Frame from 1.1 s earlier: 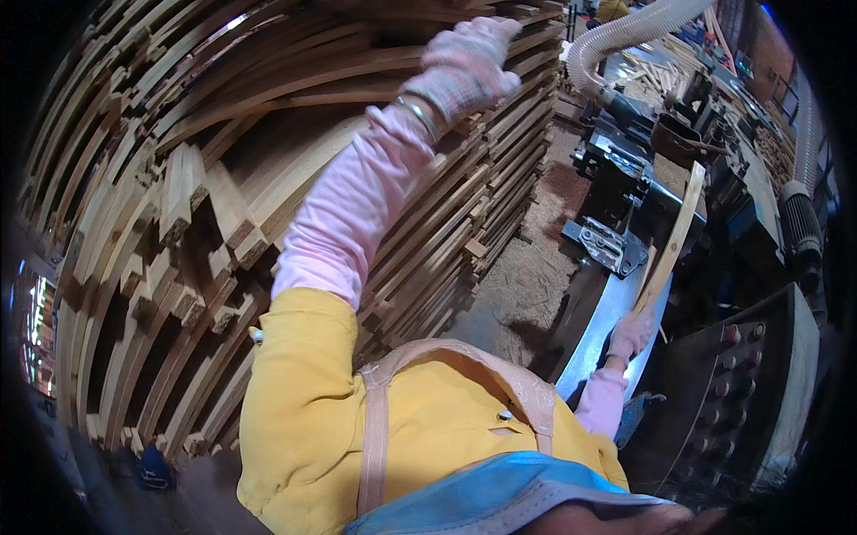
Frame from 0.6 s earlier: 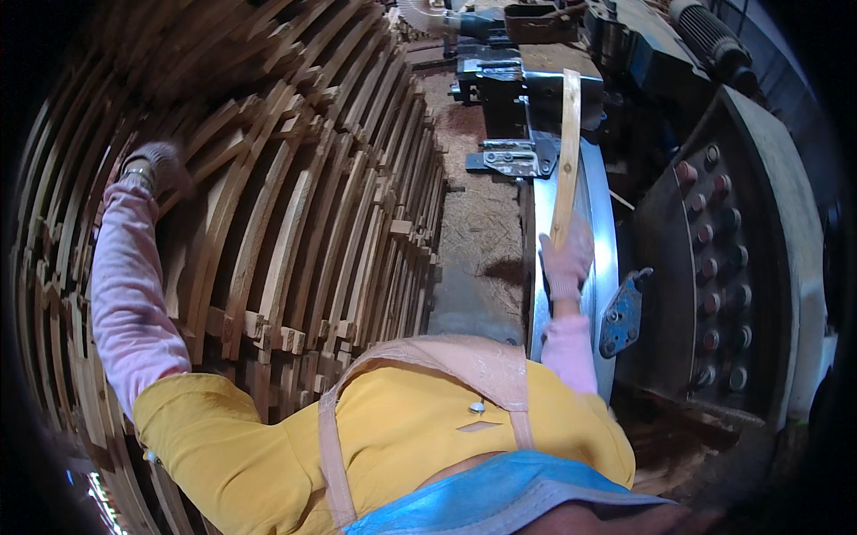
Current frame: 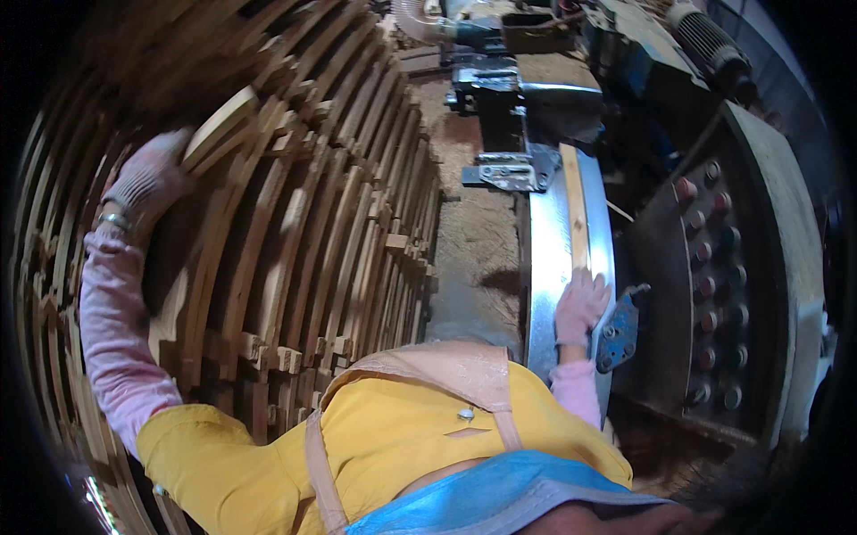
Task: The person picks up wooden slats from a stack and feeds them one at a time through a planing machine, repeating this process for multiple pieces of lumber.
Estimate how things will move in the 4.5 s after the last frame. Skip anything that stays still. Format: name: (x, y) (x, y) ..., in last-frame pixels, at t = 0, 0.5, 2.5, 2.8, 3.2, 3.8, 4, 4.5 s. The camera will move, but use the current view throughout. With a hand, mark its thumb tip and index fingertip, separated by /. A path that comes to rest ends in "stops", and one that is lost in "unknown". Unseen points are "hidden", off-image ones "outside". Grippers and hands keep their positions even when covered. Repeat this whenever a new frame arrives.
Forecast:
wooden slat: (576, 217) (574, 172) hidden hidden hidden hidden hidden hidden
wooden slat: (208, 138) (353, 107) (583, 174) hidden hidden hidden hidden hidden
wooden slat: hidden hidden (166, 116) (261, 58) (450, 47) (505, 275) (479, 216) (479, 216)
wooden slat: hidden hidden (153, 103) (266, 44) (461, 45) (576, 290) (603, 212) (578, 179)
left hand: (192, 174)/(192, 136) (475, 211)/(478, 199) (215, 19)/(210, 15) (279, 35)/(265, 31) outside outside outside (483, 253)/(491, 185)
right hand: (575, 286)/(582, 273) (489, 246)/(516, 195) (544, 197)/(558, 181) (496, 199)/(516, 160) (438, 189)/(500, 122) (558, 379)/(577, 361) (580, 311)/(599, 299) (574, 274)/(587, 257)

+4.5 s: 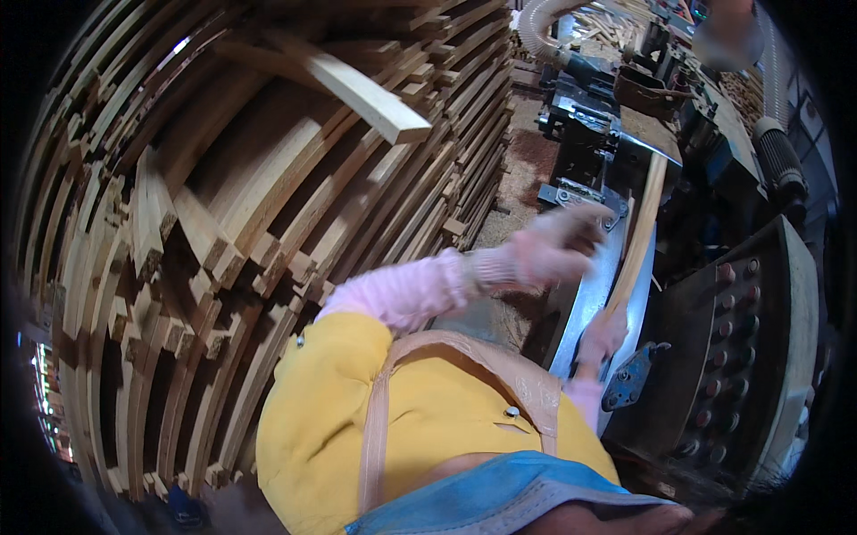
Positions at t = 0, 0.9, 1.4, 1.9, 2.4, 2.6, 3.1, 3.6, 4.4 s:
wooden slat: (351, 86) (408, 76) (585, 159) (634, 257) (630, 198) (630, 198) hidden hidden hidden
wooden slat: (288, 67) (328, 58) (552, 105) (588, 159) (621, 221) (627, 280) (643, 225) (653, 220) hidden
bunch of wooden slats: (151, 207) (151, 207) (151, 207) (151, 207) (151, 207) (151, 207) (151, 207) (136, 159) (336, 169)
left hand: (585, 267)/(603, 213) (420, 75)/(421, 71) (570, 255)/(571, 238) (548, 274)/(540, 257) (548, 305)/(549, 276) (520, 297)/(517, 272) (405, 175)/(386, 129) (176, 196)/(168, 194) (382, 251)/(313, 215)
right hand: (606, 319)/(622, 309) (608, 224)/(618, 212) (561, 303)/(595, 275) (614, 308)/(624, 300) (591, 277)/(602, 267) (608, 345)/(619, 340) (635, 241)/(639, 237) (626, 235)/(632, 229) (574, 232)/(578, 215)

